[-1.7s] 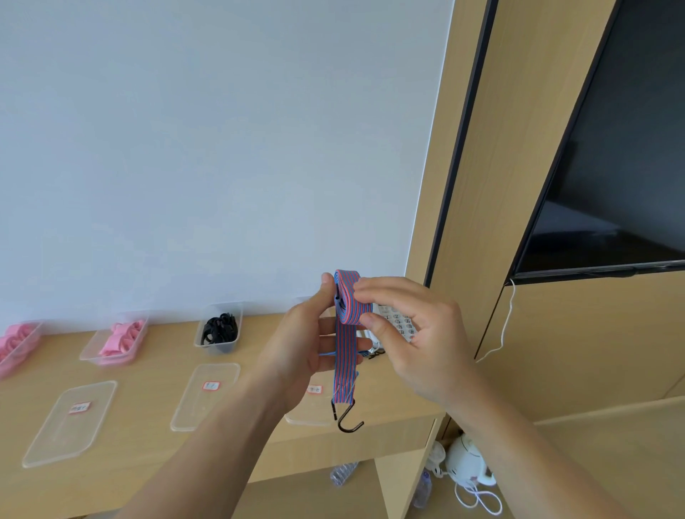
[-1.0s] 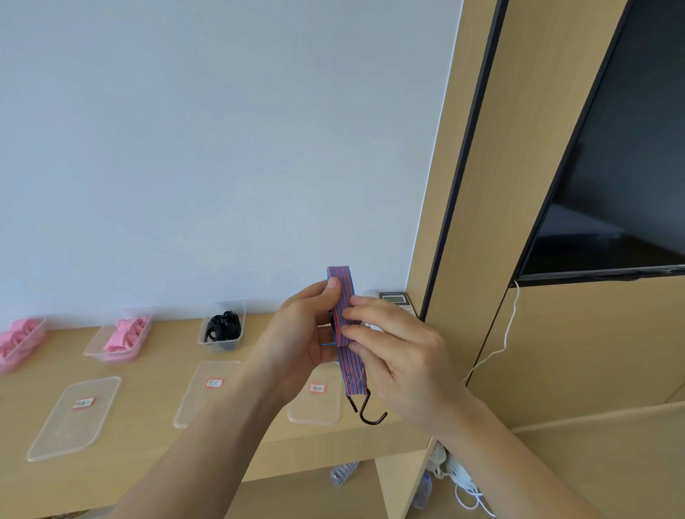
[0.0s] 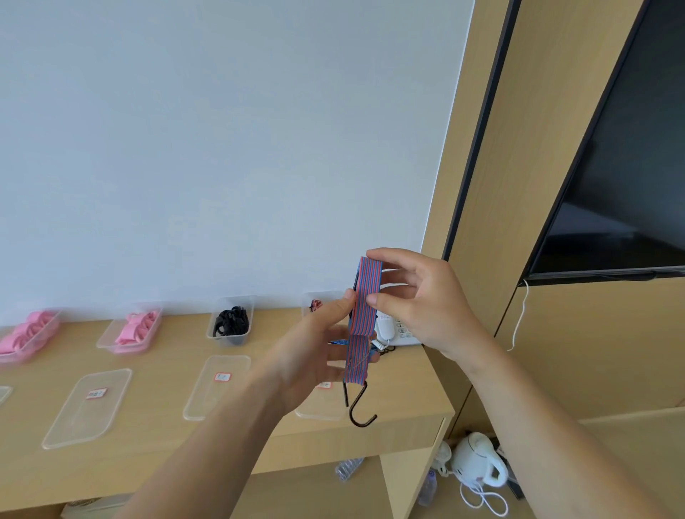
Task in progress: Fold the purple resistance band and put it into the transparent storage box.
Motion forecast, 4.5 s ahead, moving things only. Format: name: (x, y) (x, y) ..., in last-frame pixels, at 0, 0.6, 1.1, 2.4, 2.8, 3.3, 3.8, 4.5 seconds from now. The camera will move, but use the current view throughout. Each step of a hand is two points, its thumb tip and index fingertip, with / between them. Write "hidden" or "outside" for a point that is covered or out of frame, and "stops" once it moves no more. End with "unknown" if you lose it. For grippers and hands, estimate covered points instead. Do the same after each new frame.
purple striped resistance band: (363, 316) (356, 323) (326, 334) (319, 315) (334, 304) (327, 298) (322, 304) (325, 307)
left hand: (357, 293)/(371, 318) (351, 294)/(371, 324) (326, 301)/(339, 311) (317, 299)/(319, 295) (311, 301)/(309, 298) (315, 329)/(318, 310) stops
right hand: (371, 299)/(367, 257) (362, 316)/(354, 284) (338, 343)/(333, 334) (323, 317)/(319, 310) (335, 305)/(335, 300) (329, 302)/(329, 295) (324, 307)/(325, 303) (318, 323)/(324, 309)

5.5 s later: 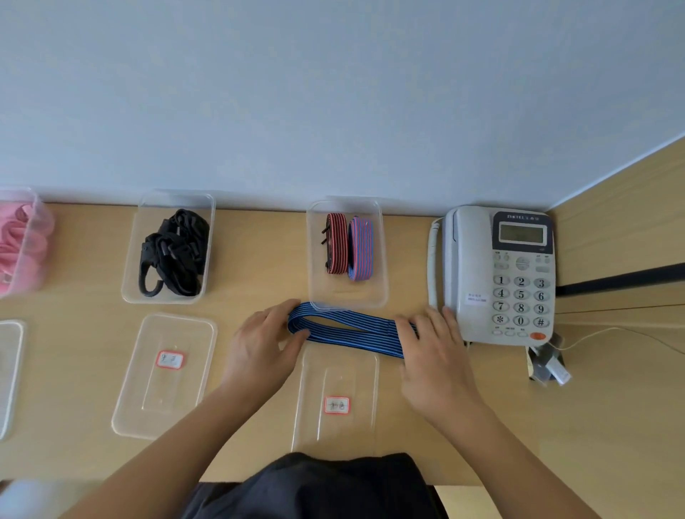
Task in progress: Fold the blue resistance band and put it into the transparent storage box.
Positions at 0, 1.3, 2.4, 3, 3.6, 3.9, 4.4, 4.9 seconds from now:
blue striped resistance band: (351, 329) (267, 425) outside hidden hidden hidden hidden hidden
left hand: (302, 333)/(296, 304) (159, 427)/(127, 365) unknown
right hand: (420, 374)/(407, 326) (306, 508)/(296, 502) outside unknown

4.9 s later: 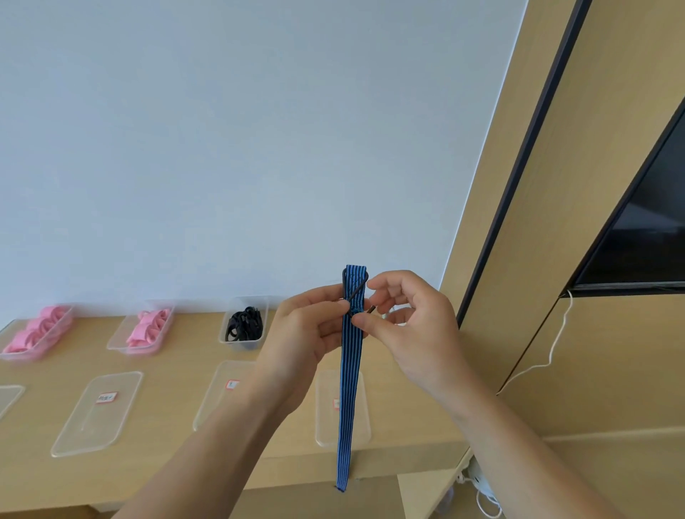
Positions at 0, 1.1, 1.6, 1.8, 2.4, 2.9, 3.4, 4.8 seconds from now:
left hand: (344, 312)/(366, 295) (355, 311)/(361, 310) (352, 290)/(362, 310) (346, 289)/(363, 305) (343, 278)/(367, 290) (350, 298)/(369, 290) (356, 298)/(362, 301) (345, 308)/(371, 289)
right hand: (353, 319)/(368, 288) (362, 270)/(358, 261) (373, 267)/(361, 257) (373, 278)/(359, 267) (371, 317)/(364, 307) (365, 317)/(361, 304) (370, 280)/(362, 280) (367, 307)/(360, 291)

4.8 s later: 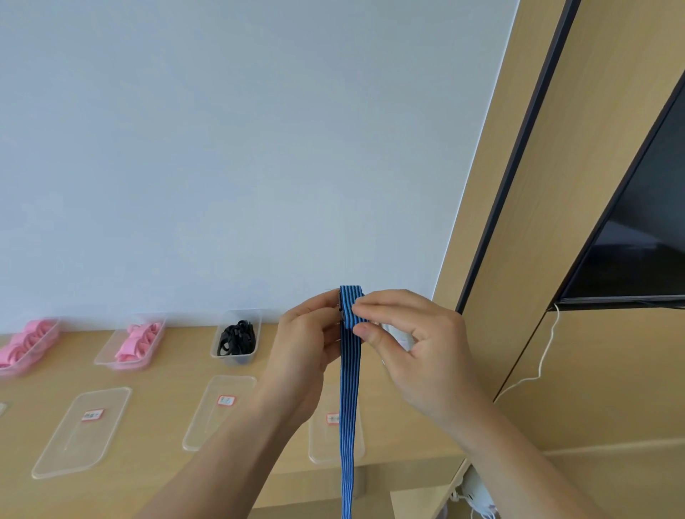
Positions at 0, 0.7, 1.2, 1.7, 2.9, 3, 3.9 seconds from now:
blue striped resistance band: (350, 366) (357, 358) (348, 355) (347, 355) (341, 358) (346, 358) (359, 355)
left hand: (342, 321)/(367, 303) (354, 295)/(371, 283) (348, 291)/(356, 278) (356, 311)/(360, 306) (349, 306)/(352, 320) (348, 307)/(356, 314) (345, 298)/(368, 285)
right hand: (363, 320)/(357, 304) (372, 328)/(364, 315) (360, 293)/(361, 265) (367, 290)/(367, 268) (369, 286)/(365, 275) (369, 288)/(364, 278) (372, 325)/(363, 309)

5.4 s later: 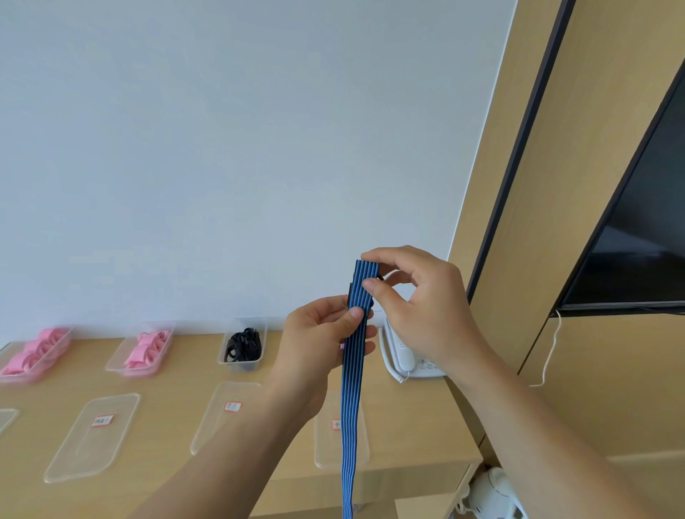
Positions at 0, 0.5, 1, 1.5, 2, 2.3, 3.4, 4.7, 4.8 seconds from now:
blue striped resistance band: (354, 348) (356, 350) (360, 348) (364, 342) (367, 343) (369, 345) (368, 344) (369, 355) (368, 353)
left hand: (356, 311)/(363, 306) (363, 302)/(367, 324) (350, 288)/(373, 300) (352, 291)/(373, 291) (361, 292)/(362, 270) (361, 294)/(366, 275) (370, 323)/(373, 309) (357, 294)/(384, 299) (359, 291)/(383, 299)
right hand: (370, 277)/(363, 257) (384, 283)/(374, 270) (383, 302)/(375, 286) (386, 319)/(373, 306) (377, 329)/(378, 293) (368, 340)/(377, 272) (379, 289)/(379, 264) (382, 343)/(376, 327) (380, 341)/(374, 327)

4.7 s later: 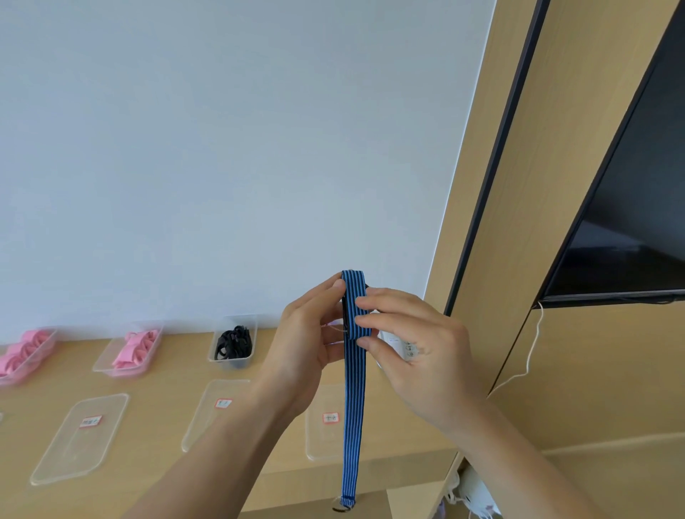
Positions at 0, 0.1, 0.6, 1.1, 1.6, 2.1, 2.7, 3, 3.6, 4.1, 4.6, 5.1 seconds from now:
blue striped resistance band: (355, 342) (355, 341) (353, 337) (358, 329) (355, 319) (346, 326) (356, 329) (354, 327) (353, 335) (353, 321) (349, 316) (343, 312)
left hand: (343, 285)/(370, 289) (345, 281)/(369, 289) (347, 288)/(364, 280) (358, 282)/(366, 284) (355, 301)/(359, 284) (352, 300)/(357, 299) (341, 283)/(371, 281) (346, 279)/(365, 275) (350, 294)/(353, 278) (350, 302)/(359, 304) (348, 305)/(355, 293) (341, 294)/(355, 300)
right hand: (368, 331)/(362, 315) (366, 330)/(359, 316) (359, 295)/(359, 262) (368, 289)/(367, 252) (370, 278)/(369, 241) (373, 274)/(369, 262) (361, 319)/(358, 288) (361, 323)/(358, 299) (360, 303)/(354, 266) (365, 284)/(362, 246) (360, 278)/(356, 242) (361, 277)/(359, 256)

